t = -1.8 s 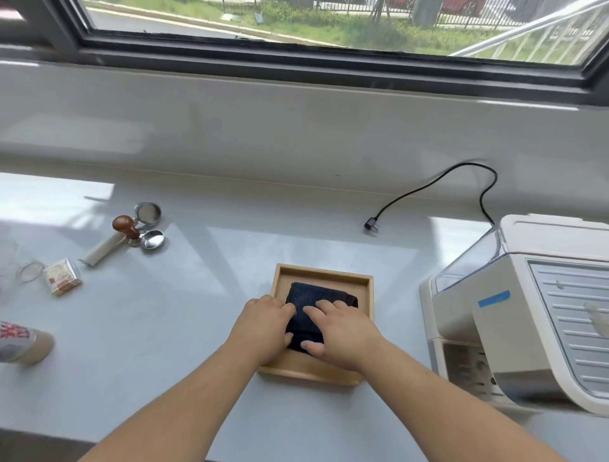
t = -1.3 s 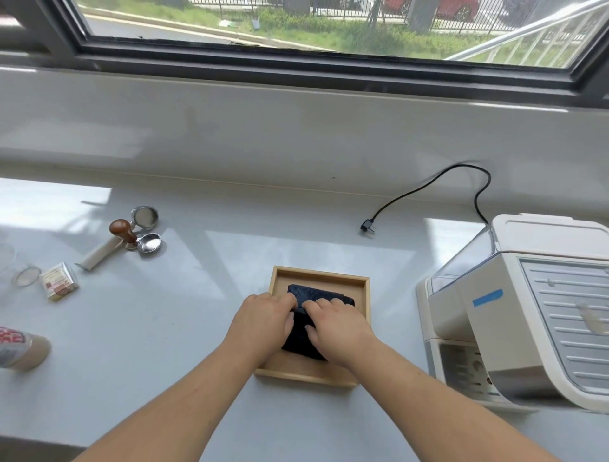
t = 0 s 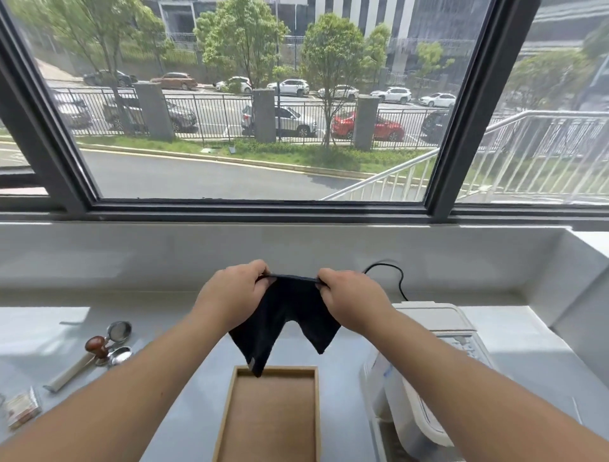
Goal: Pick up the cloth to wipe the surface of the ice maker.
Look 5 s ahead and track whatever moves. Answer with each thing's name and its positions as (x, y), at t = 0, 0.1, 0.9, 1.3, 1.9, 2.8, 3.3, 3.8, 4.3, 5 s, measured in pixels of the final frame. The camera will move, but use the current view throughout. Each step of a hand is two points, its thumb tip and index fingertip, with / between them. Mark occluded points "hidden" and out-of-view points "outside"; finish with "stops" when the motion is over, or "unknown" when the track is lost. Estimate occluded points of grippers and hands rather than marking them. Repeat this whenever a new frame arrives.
dark navy cloth: (285, 307) (296, 298) (433, 258) (468, 293) (435, 326) (434, 321) (461, 348) (464, 400) (465, 363) (463, 319)
left hand: (267, 273)/(265, 280) (278, 259)/(274, 267) (422, 215)/(398, 226) (448, 277)/(426, 284) (430, 351)/(409, 312) (424, 345)/(403, 309) (449, 344)/(431, 319) (460, 328)/(436, 316) (457, 327)/(435, 315) (455, 330)/(434, 299)
right hand: (323, 280)/(325, 287) (335, 268)/(335, 275) (493, 211)/(485, 221) (504, 244)/(512, 258) (433, 314)/(426, 304) (426, 334)/(422, 322) (445, 372)/(440, 362) (468, 424)/(459, 410) (464, 379)/(462, 370) (437, 331)/(436, 319)

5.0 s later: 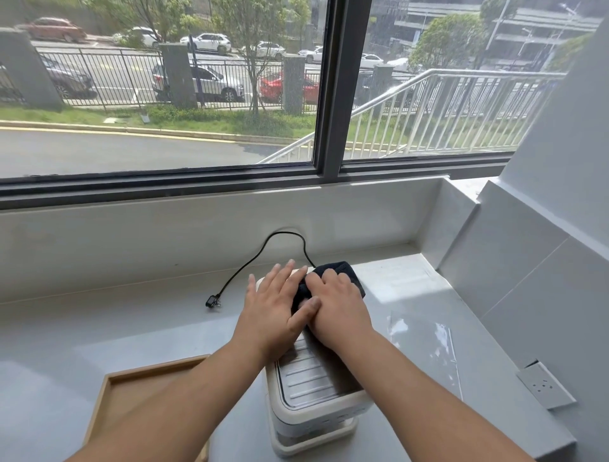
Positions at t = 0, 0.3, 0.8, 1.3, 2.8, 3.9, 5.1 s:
dark navy cloth: (331, 282) (327, 289) (330, 314) (318, 366) (343, 275) (370, 356) (297, 387)
left hand: (315, 297)/(305, 265) (306, 293)/(307, 275) (300, 298)/(309, 283) (307, 307)/(309, 290) (334, 314)/(325, 285) (335, 316)/(323, 288) (269, 331)/(260, 351)
right hand: (307, 299)/(308, 286) (299, 312)/(296, 303) (297, 341)/(304, 340) (311, 406)/(315, 391) (350, 270)/(340, 271) (387, 363)/(384, 362) (258, 413)/(257, 409)

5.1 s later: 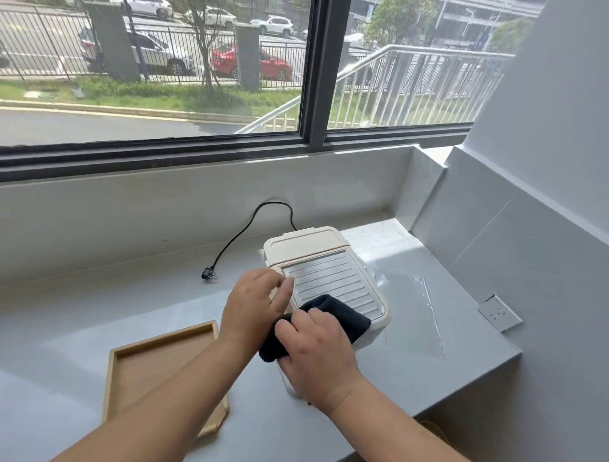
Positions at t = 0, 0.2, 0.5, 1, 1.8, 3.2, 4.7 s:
dark navy cloth: (322, 322) (322, 319) (296, 304) (277, 298) (263, 270) (272, 345) (319, 383)
left hand: (290, 279)/(283, 298) (268, 288)/(263, 315) (247, 288)/(278, 290) (287, 293)/(268, 281) (258, 260)/(264, 251) (262, 350)/(263, 335) (303, 386)/(301, 393)
right hand: (289, 348)/(290, 342) (278, 343)/(277, 327) (256, 307)/(261, 294) (308, 300)/(299, 297) (307, 296)/(305, 279) (309, 298)/(307, 280) (346, 411)/(338, 397)

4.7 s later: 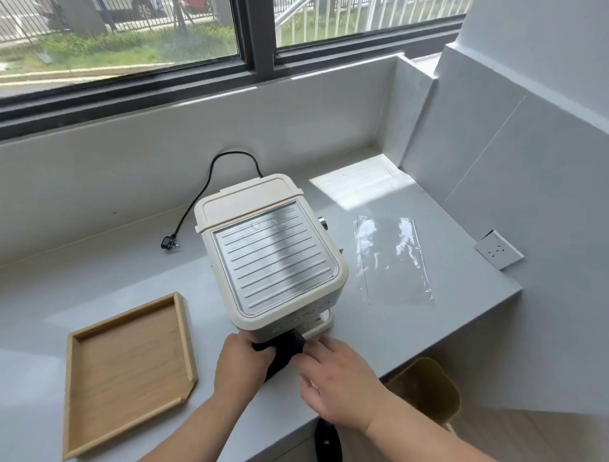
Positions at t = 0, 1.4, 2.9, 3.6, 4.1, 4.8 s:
dark navy cloth: (283, 350) (343, 338) (313, 231) (289, 179) (278, 227) (284, 247)
left hand: (264, 355)/(262, 362) (402, 284)/(401, 272) (315, 234)/(285, 197) (302, 221)/(284, 203) (250, 230)/(255, 215) (241, 220)/(255, 201)
right hand: (305, 380)/(297, 366) (351, 305)/(347, 304) (303, 219)/(294, 218) (293, 188)/(284, 180) (264, 222)/(257, 222) (265, 249)/(265, 243)

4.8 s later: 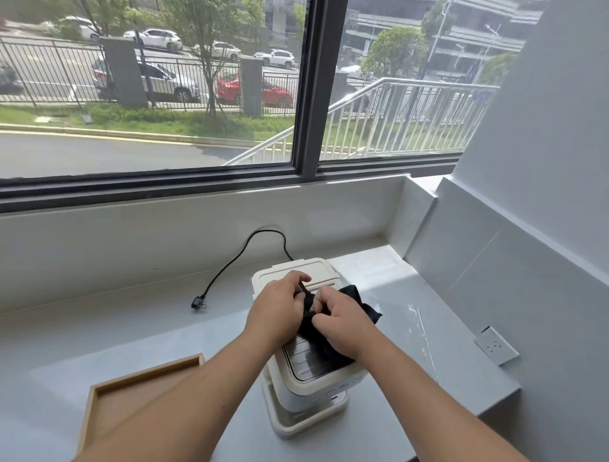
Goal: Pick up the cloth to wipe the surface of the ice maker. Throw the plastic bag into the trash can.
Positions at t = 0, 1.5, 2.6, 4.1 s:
clear plastic bag: (404, 338) (404, 338) (404, 338) (454, 354)
left hand: (296, 294)/(308, 280) (362, 286)/(349, 255) (438, 346)/(420, 312) (429, 341)/(396, 320)
right hand: (320, 322)/(320, 317) (372, 286)/(376, 262) (442, 336)/(448, 316) (480, 345)/(471, 334)

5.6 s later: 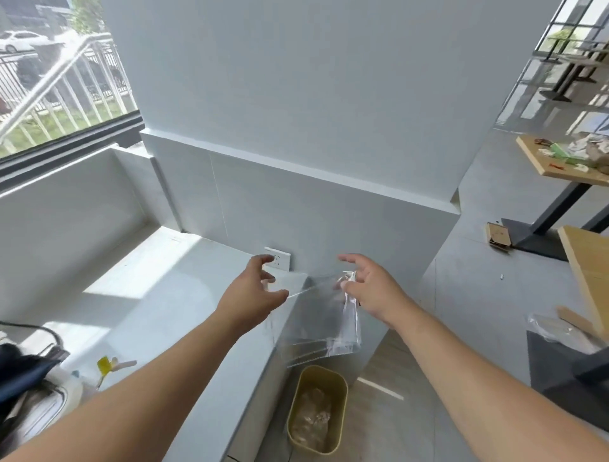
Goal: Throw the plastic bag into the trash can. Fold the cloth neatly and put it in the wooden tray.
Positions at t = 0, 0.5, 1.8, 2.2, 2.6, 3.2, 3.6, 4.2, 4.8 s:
clear plastic bag: (319, 319) (330, 318) (317, 362) (310, 379) (310, 388) (310, 394) (310, 388) (308, 395) (308, 395)
left hand: (285, 290)/(274, 259) (312, 293)/(307, 296) (285, 359)/(280, 326) (285, 354)/(279, 327) (288, 354)/(279, 329) (289, 354)/(279, 329) (288, 355)/(279, 328) (289, 354)/(281, 325) (260, 320)/(246, 292)
right hand: (342, 284)/(336, 265) (334, 307)/(329, 292) (323, 376)/(326, 371) (313, 392)/(319, 394) (310, 398)/(316, 400) (306, 398)/(312, 391) (314, 399)/(318, 398) (310, 380)/(316, 363) (273, 316)/(279, 288)

